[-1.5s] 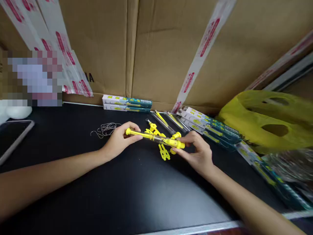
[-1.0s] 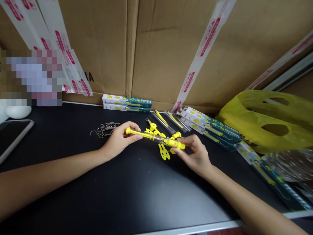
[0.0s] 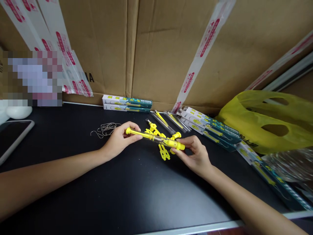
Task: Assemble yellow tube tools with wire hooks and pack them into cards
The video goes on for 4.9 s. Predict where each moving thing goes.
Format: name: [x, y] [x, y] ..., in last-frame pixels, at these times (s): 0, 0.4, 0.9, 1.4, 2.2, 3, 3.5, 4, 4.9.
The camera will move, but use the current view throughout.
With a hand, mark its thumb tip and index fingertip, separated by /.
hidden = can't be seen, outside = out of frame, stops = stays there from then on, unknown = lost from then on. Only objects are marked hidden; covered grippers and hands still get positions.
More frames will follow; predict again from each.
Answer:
yellow and clear tube spring scale: [156, 138] [155, 138] [155, 138] [155, 138] [156, 149] [139, 134] [142, 136] [138, 141] [141, 144]
metal wire loop: hidden hidden hidden hidden hidden hidden hidden [117, 120] [123, 126]
left hand: [142, 136]/[139, 131] [142, 136]/[139, 132] [142, 136]/[138, 132] [142, 135]/[139, 132] [155, 163]/[155, 158] [146, 149]/[143, 143] [147, 154]/[146, 139] [142, 147]/[140, 146] [143, 146]/[142, 150]
right hand: [173, 150]/[177, 144] [172, 148]/[177, 142] [173, 148]/[177, 145] [172, 151]/[176, 145] [167, 131]/[165, 118] [111, 132]/[111, 128] [111, 130]/[111, 131] [118, 112]/[124, 114] [125, 119]/[127, 120]

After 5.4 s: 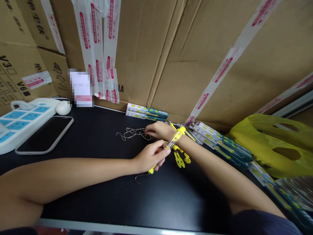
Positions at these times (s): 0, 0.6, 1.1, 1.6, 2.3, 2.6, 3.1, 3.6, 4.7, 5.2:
yellow and clear tube spring scale: [168, 148] [168, 148] [159, 151] [158, 159] [157, 160] [157, 160] [154, 166] [153, 166] [153, 164] [152, 162]
metal wire loop: [146, 134] [156, 134] [173, 144] [172, 148] [170, 149] [173, 150] [175, 150] [174, 150] [168, 146] [170, 140]
left hand: [171, 149]/[167, 153] [170, 149]/[169, 147] [168, 147]/[162, 145] [167, 144]/[164, 148] [167, 142]/[165, 148] [169, 144]/[166, 147] [172, 150]/[168, 154] [173, 149]/[167, 155] [167, 142]/[164, 149] [165, 143]/[164, 149]
right hand: [148, 134]/[145, 135] [153, 128]/[150, 131] [174, 144]/[175, 142] [174, 149]/[177, 147] [170, 153]/[169, 163] [179, 148]/[174, 155] [180, 148]/[176, 153] [176, 149]/[176, 158] [168, 147]/[171, 152] [167, 145]/[169, 152]

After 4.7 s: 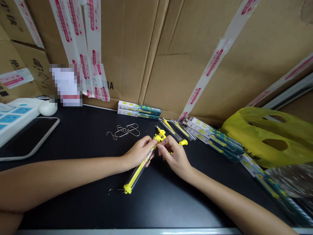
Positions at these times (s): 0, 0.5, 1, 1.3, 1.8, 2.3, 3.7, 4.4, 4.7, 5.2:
yellow and clear tube spring scale: [143, 163] [143, 161] [140, 159] [142, 156] [140, 155] [142, 157] [147, 156] [170, 142] [174, 138] [178, 137]
metal wire loop: [159, 144] [161, 137] [158, 130] [159, 130] [160, 129] [164, 133] hidden hidden hidden hidden
left hand: [158, 140]/[154, 147] [156, 140]/[155, 147] [155, 135]/[153, 145] [153, 136]/[152, 148] [150, 135]/[152, 149] [151, 138]/[155, 147] [161, 142]/[155, 147] [168, 158]/[163, 153] [168, 161]/[168, 153] [167, 161]/[169, 158]
right hand: [158, 145]/[161, 150] [158, 143]/[160, 150] [157, 140]/[158, 148] [157, 139]/[159, 146] [159, 138]/[158, 145] [160, 140]/[160, 139] [162, 142]/[157, 146] [179, 125]/[169, 129] [184, 120]/[174, 125] [190, 118]/[181, 124]

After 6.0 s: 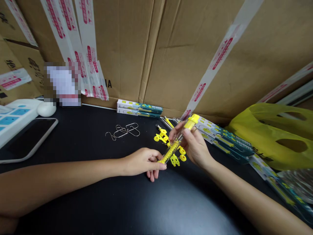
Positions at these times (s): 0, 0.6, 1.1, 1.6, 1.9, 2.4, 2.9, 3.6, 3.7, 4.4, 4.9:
yellow and clear tube spring scale: [178, 141] [179, 141] [182, 138] [187, 135] [178, 140] [166, 165] [147, 156] [143, 155] [143, 155] [153, 157] [146, 158]
white and teal packaging box: [222, 133] [222, 133] [222, 133] [222, 133] [222, 133] [222, 133] [222, 133] [238, 136] [245, 138] [237, 200] [242, 205]
left hand: [170, 167]/[165, 169] [169, 169]/[158, 163] [166, 168]/[165, 159] [167, 173]/[167, 150] [168, 169]/[166, 154] [166, 160]/[165, 144] [152, 139]/[155, 140] [155, 137]/[155, 141] [157, 139]/[155, 143] [164, 162]/[160, 159] [160, 161]/[155, 160]
right hand: [184, 128]/[177, 130] [179, 131]/[180, 132] [188, 122]/[186, 126] [192, 121]/[188, 125] [180, 129]/[177, 131] [160, 150]/[153, 137] [193, 123]/[197, 117] [200, 127]/[205, 122] [200, 125]/[204, 120] [169, 171]/[165, 157] [170, 168]/[164, 151]

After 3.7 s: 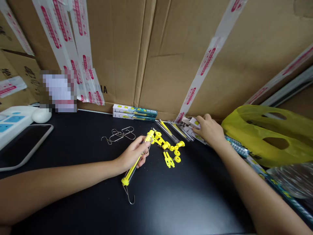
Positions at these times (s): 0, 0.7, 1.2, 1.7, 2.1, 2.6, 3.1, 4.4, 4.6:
yellow and clear tube spring scale: [138, 158] [146, 160] [140, 160] [141, 163] [145, 170] [145, 169] [143, 167] [147, 178] [146, 182]
white and teal packaging box: [225, 138] [216, 194] [216, 196] [213, 199] [213, 200] [221, 200] [228, 194] [211, 193] [210, 193]
left hand: [151, 142]/[150, 145] [158, 164]/[153, 160] [154, 163]/[149, 162] [157, 168]/[157, 155] [158, 176]/[157, 169] [156, 176]/[154, 165] [145, 171]/[144, 169] [154, 191]/[158, 161] [154, 196]/[161, 163]
right hand: [193, 127]/[196, 122] [163, 173]/[159, 159] [164, 169]/[158, 153] [166, 168]/[159, 153] [159, 178]/[157, 154] [163, 172]/[163, 161] [167, 169]/[168, 161] [160, 183]/[154, 174] [158, 185]/[153, 179]

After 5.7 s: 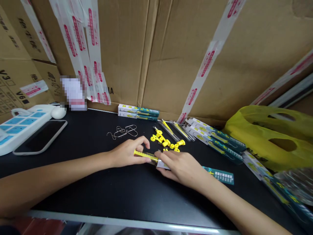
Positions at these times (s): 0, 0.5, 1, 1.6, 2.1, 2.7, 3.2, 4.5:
yellow and clear tube spring scale: [156, 159] [147, 170] [155, 157] [156, 154] [155, 155] [155, 159] [155, 163] [155, 167]
white and teal packaging box: [197, 171] [194, 180] [198, 174] [197, 172] [196, 172] [194, 174] [192, 175] [191, 177]
left hand: [150, 161]/[148, 151] [156, 177]/[156, 160] [152, 160]/[152, 154] [151, 153]/[155, 148] [151, 152]/[156, 151] [152, 156]/[155, 154] [154, 161]/[152, 160] [156, 169]/[153, 168]
right hand: [160, 167]/[156, 157] [155, 177]/[150, 167] [161, 164]/[157, 156] [162, 162]/[158, 153] [162, 163]/[157, 154] [160, 167]/[157, 158] [158, 171]/[155, 159] [156, 175]/[156, 166]

